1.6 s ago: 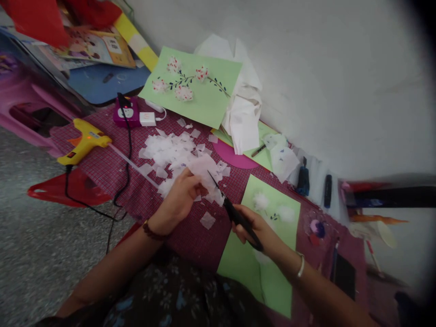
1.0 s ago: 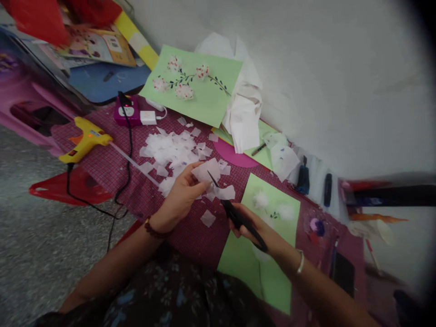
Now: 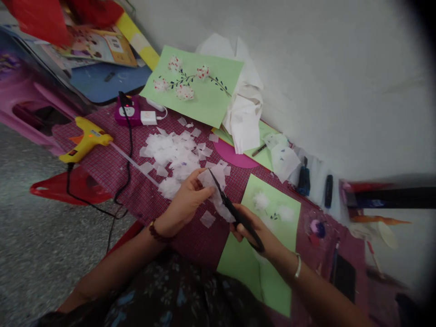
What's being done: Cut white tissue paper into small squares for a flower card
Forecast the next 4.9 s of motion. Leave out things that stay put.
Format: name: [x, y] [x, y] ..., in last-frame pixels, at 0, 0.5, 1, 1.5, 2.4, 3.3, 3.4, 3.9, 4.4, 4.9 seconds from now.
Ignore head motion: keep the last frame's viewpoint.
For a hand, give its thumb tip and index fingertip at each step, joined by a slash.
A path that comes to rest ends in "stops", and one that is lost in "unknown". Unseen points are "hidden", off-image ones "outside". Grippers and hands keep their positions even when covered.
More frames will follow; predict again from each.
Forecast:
black-handled scissors: [232, 210] [231, 209] [235, 206] [222, 214] [211, 192] [207, 193] [208, 190] [210, 192] [206, 189] [213, 178]
white tissue paper strip: [214, 185] [212, 185] [201, 186] [189, 186] [172, 181] [177, 171] [177, 169] [169, 163] [176, 167] [173, 163]
left hand: [218, 189]/[214, 174] [218, 188]/[214, 175] [201, 184]/[198, 183] [194, 185]/[191, 167] [180, 176]/[178, 181] [184, 172]/[179, 178] [183, 171]/[180, 176] [168, 160]/[165, 163] [179, 171]/[175, 175] [175, 167]/[170, 169]
right hand: [235, 227]/[224, 212] [232, 224]/[224, 212] [245, 219]/[230, 217] [231, 230]/[217, 218] [214, 204]/[208, 200] [208, 209]/[203, 199] [209, 203]/[205, 199] [219, 204]/[208, 200] [212, 202]/[203, 196] [218, 188]/[207, 184]

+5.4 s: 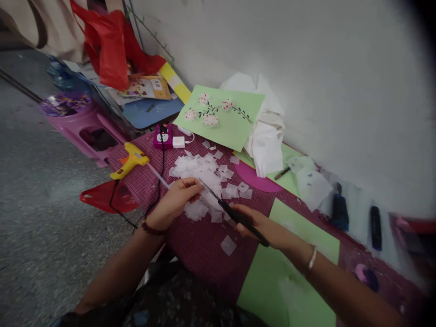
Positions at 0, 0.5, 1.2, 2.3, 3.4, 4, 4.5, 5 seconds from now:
black-handled scissors: [232, 212] [231, 208] [239, 199] [266, 207] [276, 204] stops
small white tissue paper piece: hidden hidden hidden hidden hidden hidden [222, 183] [223, 204]
left hand: [206, 186]/[202, 192] [206, 183]/[201, 190] [208, 176]/[208, 147] [219, 179]/[216, 167] [229, 208]/[227, 178] [187, 165]/[187, 156] [195, 187]/[193, 202] [225, 199]/[225, 202]
right hand: [230, 228]/[223, 213] [229, 222]/[225, 212] [261, 206]/[233, 213] [271, 219]/[266, 198] [230, 198]/[233, 202] [231, 204]/[229, 199] [228, 186]/[230, 191] [227, 214]/[224, 213]

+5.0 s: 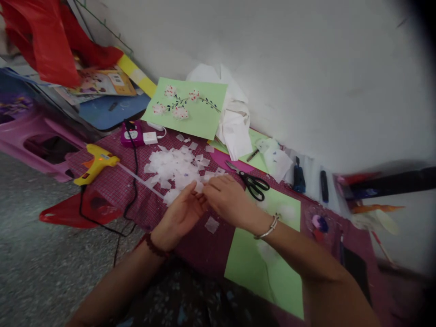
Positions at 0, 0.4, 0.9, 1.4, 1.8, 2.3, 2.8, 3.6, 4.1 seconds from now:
black-handled scissors: [249, 181] [247, 180] [253, 178] [233, 206] [225, 203] [229, 194] [231, 200] [228, 193] [227, 200]
small white tissue paper piece: [200, 187] [187, 187] [178, 195] [188, 187] [192, 183] [194, 183] [194, 179] [192, 186] [193, 180]
left hand: [200, 183]/[200, 185] [197, 193]/[201, 185] [185, 206]/[188, 192] [192, 194]/[191, 169] [195, 191]/[196, 166] [197, 186]/[194, 189] [195, 179]/[189, 187] [195, 187]/[190, 194] [198, 182]/[194, 191]
right hand: [204, 195]/[202, 196] [256, 189]/[254, 179] [255, 188]/[248, 176] [234, 221]/[222, 200] [225, 217]/[212, 199] [227, 205]/[220, 194] [239, 212]/[222, 200] [235, 202]/[223, 197] [229, 215]/[218, 201]

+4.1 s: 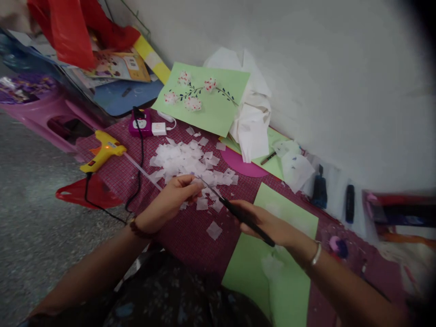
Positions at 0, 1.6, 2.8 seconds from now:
black-handled scissors: [235, 210] [235, 204] [266, 204]
small white tissue paper piece: [200, 183] [197, 170] hidden
left hand: [205, 185]/[199, 194] [198, 171]/[195, 179] [178, 164]/[180, 157]
right hand: [235, 230]/[224, 208] [246, 219]/[230, 213] [267, 219]/[262, 199]

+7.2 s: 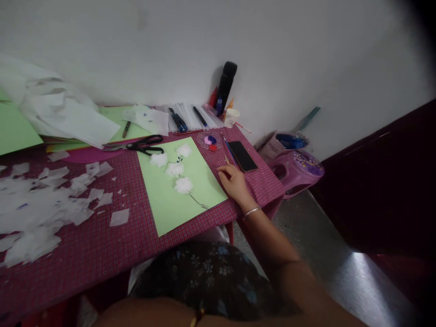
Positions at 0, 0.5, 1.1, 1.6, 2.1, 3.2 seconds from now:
thin wooden stick: [228, 163] [226, 165] [200, 170] [191, 201] [152, 196] [172, 218]
right hand: [221, 172]/[216, 171] [231, 170]/[230, 172] [208, 175]/[201, 179] [207, 200]/[201, 203] [177, 203]/[172, 205] [187, 216]/[183, 227]

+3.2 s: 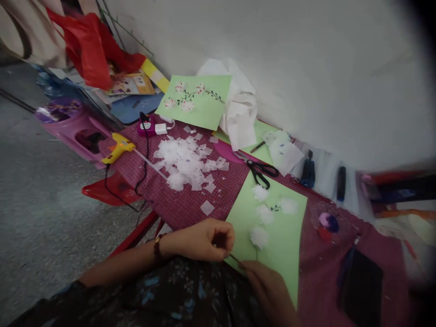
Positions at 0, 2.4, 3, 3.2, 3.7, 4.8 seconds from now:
black-handled scissors: [255, 168] [255, 168] [255, 168] [255, 168] [257, 167] [331, 164]
thin wooden stick: [237, 261] [318, 251] [317, 249] [317, 249] hidden [327, 260]
left hand: [224, 261]/[226, 253] [205, 206]/[199, 214] [211, 213]/[215, 214] [225, 218]/[229, 217] [228, 232]/[226, 236] [231, 230]/[223, 232]
right hand: [246, 273]/[234, 270] [322, 272]/[312, 253] [306, 277]/[302, 261] [300, 274]/[296, 259] [273, 186]/[271, 174] [329, 172]/[338, 170]

